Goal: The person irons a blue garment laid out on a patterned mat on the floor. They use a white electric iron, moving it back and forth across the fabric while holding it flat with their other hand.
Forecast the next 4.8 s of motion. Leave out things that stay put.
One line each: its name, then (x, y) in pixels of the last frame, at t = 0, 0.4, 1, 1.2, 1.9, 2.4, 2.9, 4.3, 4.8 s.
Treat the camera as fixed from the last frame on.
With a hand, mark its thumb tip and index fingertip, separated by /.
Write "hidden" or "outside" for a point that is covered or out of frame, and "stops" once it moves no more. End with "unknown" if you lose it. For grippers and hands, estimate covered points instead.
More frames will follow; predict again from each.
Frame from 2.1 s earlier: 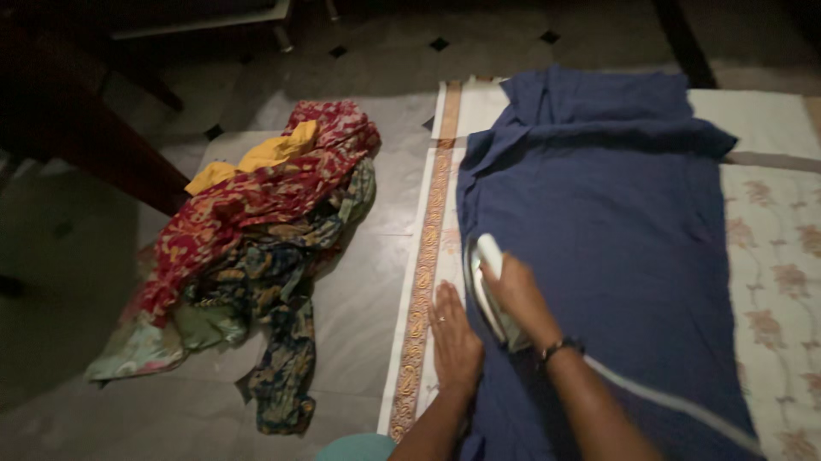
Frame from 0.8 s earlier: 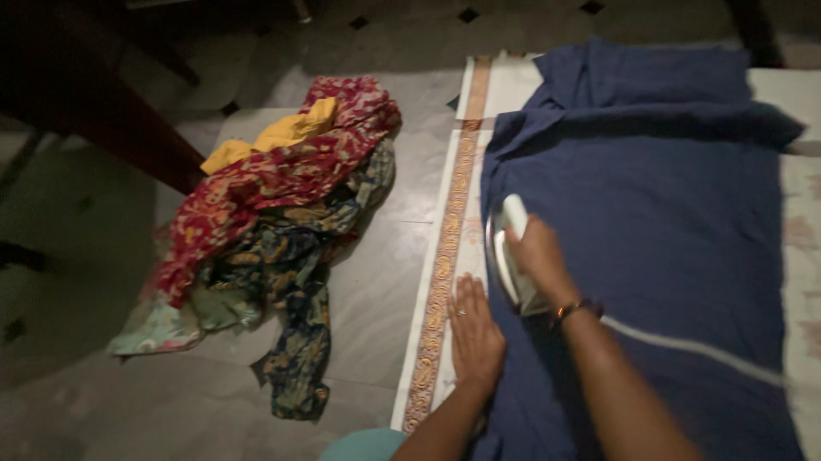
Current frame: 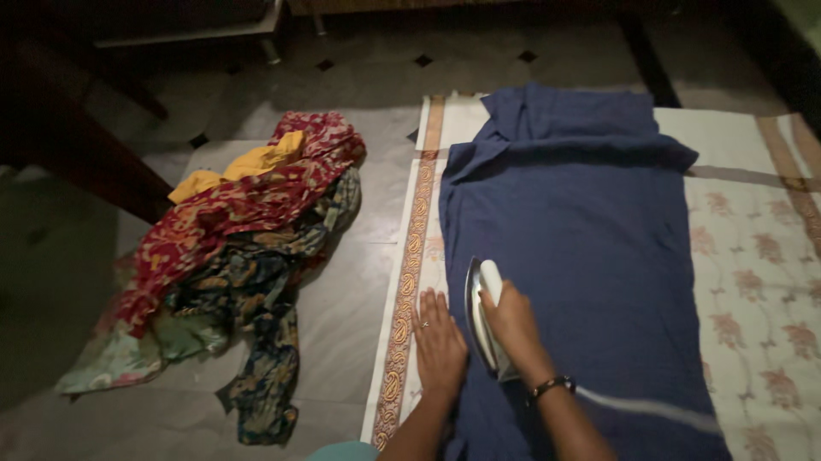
white electric iron: (491, 319) (483, 260) (501, 285) (511, 314) (505, 241) (536, 333) (534, 243) (549, 237) (569, 323)
left hand: (453, 318)/(438, 293) (465, 320)/(453, 290) (471, 320)/(465, 293) (474, 319)/(468, 291) (468, 317)/(460, 288) (474, 316)/(467, 288) (467, 314)/(459, 286) (467, 311)/(460, 284) (474, 310)/(467, 282)
right hand: (482, 289)/(498, 291) (474, 230)/(489, 233) (494, 256)/(506, 258) (504, 283)/(518, 287) (497, 213)/(509, 217) (531, 304)/(542, 307) (532, 216)/(539, 225) (544, 210)/(555, 215) (564, 291)/(577, 296)

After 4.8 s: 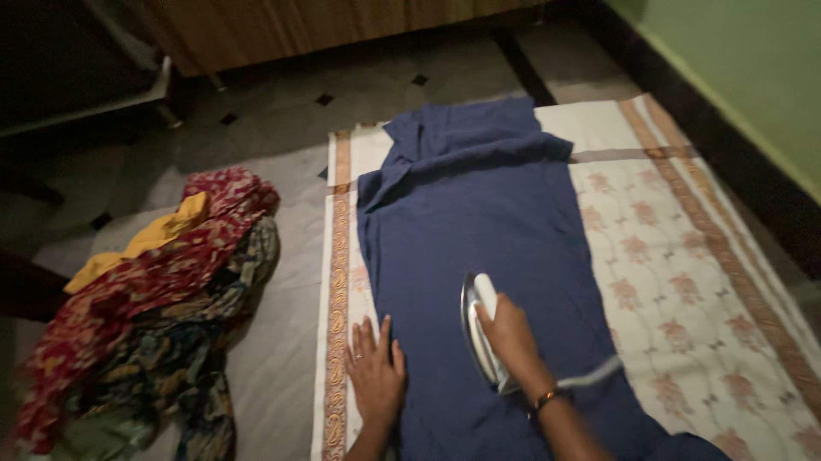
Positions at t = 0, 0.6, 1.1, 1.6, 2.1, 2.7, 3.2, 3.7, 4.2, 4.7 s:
white electric iron: (488, 332) (483, 252) (510, 318) (492, 311) (486, 268) (510, 331) (500, 253) (534, 338) (524, 272) (526, 290)
left hand: (395, 343)/(383, 316) (393, 343)/(381, 317) (402, 334)/(391, 307) (436, 346)/(425, 319) stops
right hand: (476, 302)/(490, 303) (473, 228)/(484, 233) (500, 291)/(513, 294) (487, 285)/(498, 289) (476, 241)/(489, 243) (502, 299)/(515, 305) (492, 225)/(502, 233) (524, 307)/(537, 315) (515, 245)/(524, 254) (517, 261)/(527, 268)

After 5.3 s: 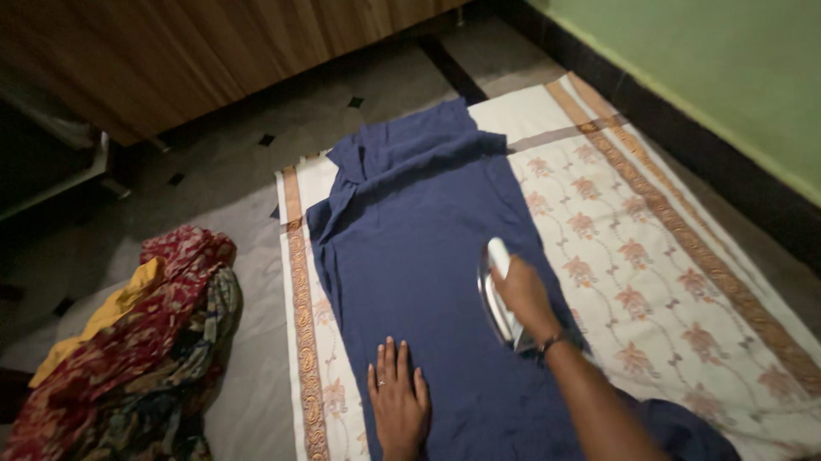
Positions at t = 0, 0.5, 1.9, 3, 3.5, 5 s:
white electric iron: (504, 295) (495, 263) (505, 284) (502, 259) (521, 311) (521, 358)
right hand: (492, 267)/(504, 274) (480, 237)/(494, 244) (491, 258)/(503, 263) (487, 231)/(503, 238) (508, 281)/(522, 289) (504, 350)/(504, 336)

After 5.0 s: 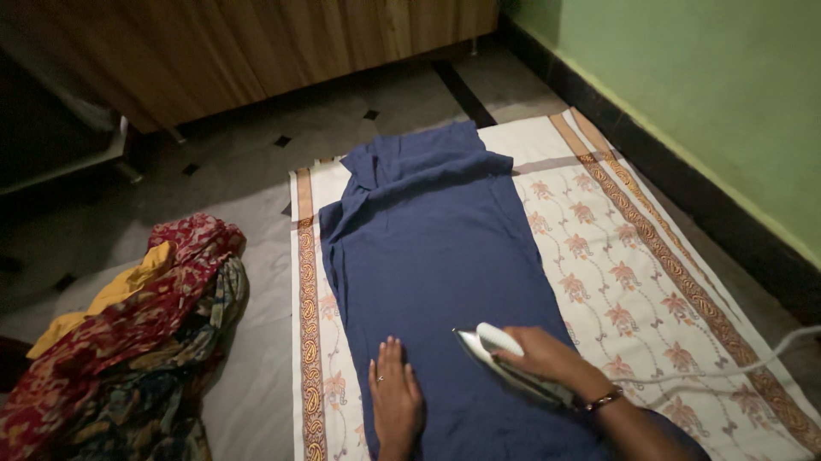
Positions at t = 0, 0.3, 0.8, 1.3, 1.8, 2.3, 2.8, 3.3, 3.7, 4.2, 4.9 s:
white electric iron: (511, 365) (452, 375) (494, 386) (459, 405) (484, 402) (475, 404) (441, 395) (436, 391) (408, 360) (428, 420) (397, 388)
left hand: (407, 365)/(396, 340) (386, 374)/(369, 352) (388, 391)/(379, 375) (376, 385)/(360, 373) (383, 389)/(365, 376) (381, 380)/(365, 377) (375, 382)/(361, 377) (371, 374)/(354, 374) (365, 373)/(352, 373) stops
right hand: (495, 356)/(495, 344) (433, 369)/(438, 352) (478, 381)/(475, 367) (427, 402)/(459, 391) (455, 393)/(481, 379) (442, 387)/(478, 385) (420, 365)/(445, 369) (415, 356)/(436, 361) (387, 326)/(410, 332) (405, 384)/(431, 387) (376, 355)/(401, 357)

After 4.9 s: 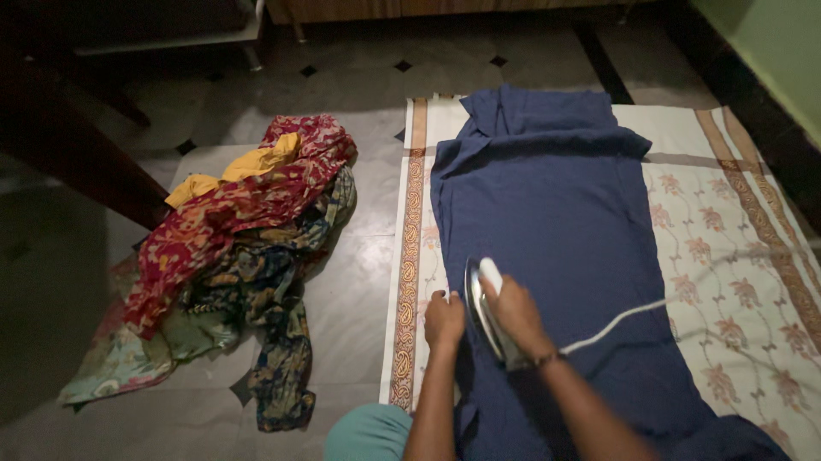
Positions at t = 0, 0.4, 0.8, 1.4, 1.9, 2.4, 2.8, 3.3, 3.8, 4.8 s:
white electric iron: (491, 314) (499, 355) (477, 297) (498, 365) (472, 298) (490, 362) (480, 329) (474, 315) (483, 345) (490, 363)
left hand: (453, 292)/(441, 293) (450, 291)/(439, 291) (445, 283)/(434, 280) (444, 285)/(431, 281) stops
right hand: (483, 279)/(498, 289) (487, 320)/(502, 332) (465, 260)/(478, 274) (485, 330)/(503, 337) (459, 263)/(475, 276) (474, 333)/(490, 340) (464, 294)/(481, 306) (458, 280)/(472, 289) (471, 310)/(485, 320) (475, 329)/(496, 338)

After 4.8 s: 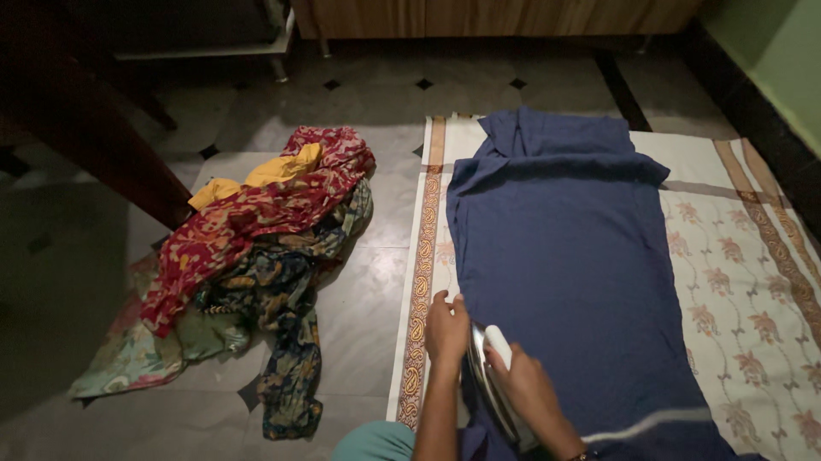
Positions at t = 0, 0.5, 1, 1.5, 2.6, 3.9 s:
white electric iron: (502, 384) (476, 312) (502, 377) (481, 316) (493, 331) (483, 298)
right hand: (488, 349)/(508, 359) (466, 276)/(479, 291) (491, 340)/(506, 350) (470, 279)/(486, 292) (481, 293)/(493, 306) (473, 262)/(491, 276)

